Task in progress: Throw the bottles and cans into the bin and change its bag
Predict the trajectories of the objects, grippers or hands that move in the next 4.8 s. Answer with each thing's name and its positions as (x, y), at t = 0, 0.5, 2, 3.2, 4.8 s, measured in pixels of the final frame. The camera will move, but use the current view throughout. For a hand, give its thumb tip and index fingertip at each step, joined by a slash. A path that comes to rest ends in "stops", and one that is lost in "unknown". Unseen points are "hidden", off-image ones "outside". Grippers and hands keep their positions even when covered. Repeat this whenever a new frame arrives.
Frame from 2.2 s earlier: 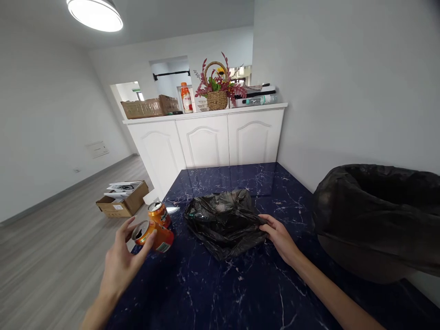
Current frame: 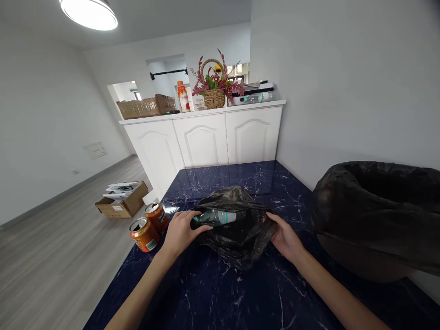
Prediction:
clear bottle with teal cap: (217, 218) (227, 216) (215, 212) (122, 250) (122, 249)
left hand: (211, 227)/(202, 214) (208, 223)/(208, 214) (193, 202)/(193, 202) (107, 224)/(103, 222) (227, 237)/(225, 230)

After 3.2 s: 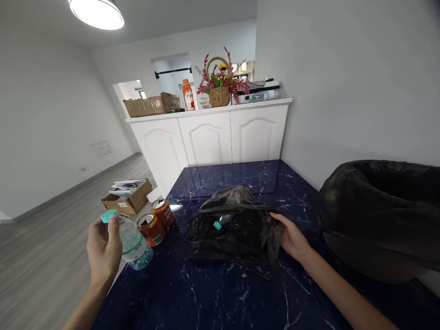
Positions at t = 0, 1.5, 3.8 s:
clear bottle with teal cap: (224, 221) (222, 222) (109, 267)
left hand: (117, 217)/(112, 215) (232, 233)/(230, 227) (162, 278)/(170, 271)

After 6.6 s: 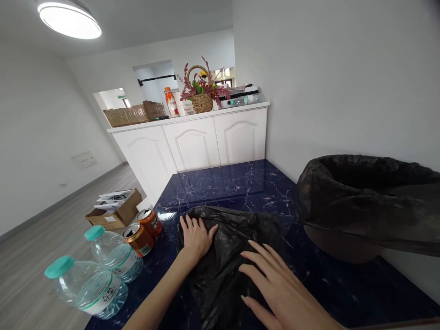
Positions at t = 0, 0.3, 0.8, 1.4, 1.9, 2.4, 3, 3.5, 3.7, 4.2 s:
black plastic bag: (230, 257) (235, 253) (244, 265) (249, 273) (254, 261) (246, 261) (245, 273) (256, 280) (259, 273) (253, 286)
left hand: (218, 226)/(208, 220) (217, 237)/(214, 224) (202, 306)/(209, 261) (187, 300)/(189, 286) (204, 281)/(214, 257) (211, 285)/(217, 256) unknown
right hand: (249, 296)/(236, 273) (245, 318)/(234, 282) unknown

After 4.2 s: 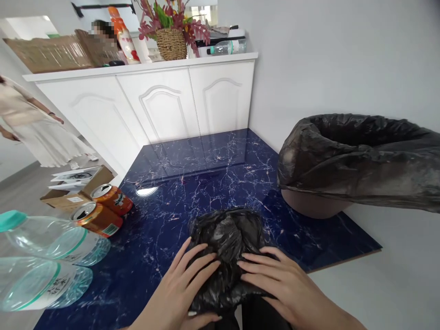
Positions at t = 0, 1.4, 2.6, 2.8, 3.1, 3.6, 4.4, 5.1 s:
black plastic bag: (227, 255) (224, 248) (232, 228) (231, 226) (230, 226) (227, 209) (238, 181) (256, 164)
left hand: (215, 311)/(222, 265) (199, 225)/(203, 214) (226, 247)/(228, 218) (223, 241)/(230, 231) (211, 232)/(222, 227) (196, 216)/(208, 215) (193, 203)/(193, 197) (195, 205)/(195, 200)
right hand: (257, 291)/(237, 280) (222, 285)/(213, 252) (235, 244)/(229, 222) (236, 245)/(229, 224) (253, 232)/(234, 222) (257, 219)/(238, 209) (222, 207)/(233, 192) (232, 182)/(238, 171)

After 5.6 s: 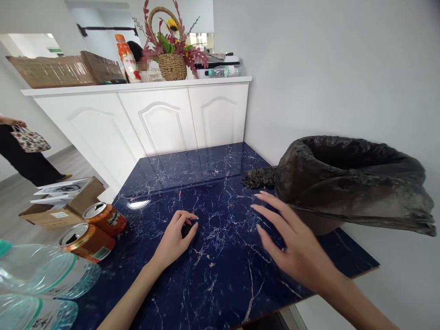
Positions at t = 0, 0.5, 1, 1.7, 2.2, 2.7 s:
left hand: (197, 224)/(198, 220) (191, 218)/(191, 223) (189, 222)/(175, 236) (196, 237)/(194, 247) stops
right hand: (263, 227)/(252, 207) (248, 223)/(244, 228) (241, 209)/(237, 212) (241, 209)/(238, 213) (242, 207)/(241, 203) (243, 207)/(241, 204)

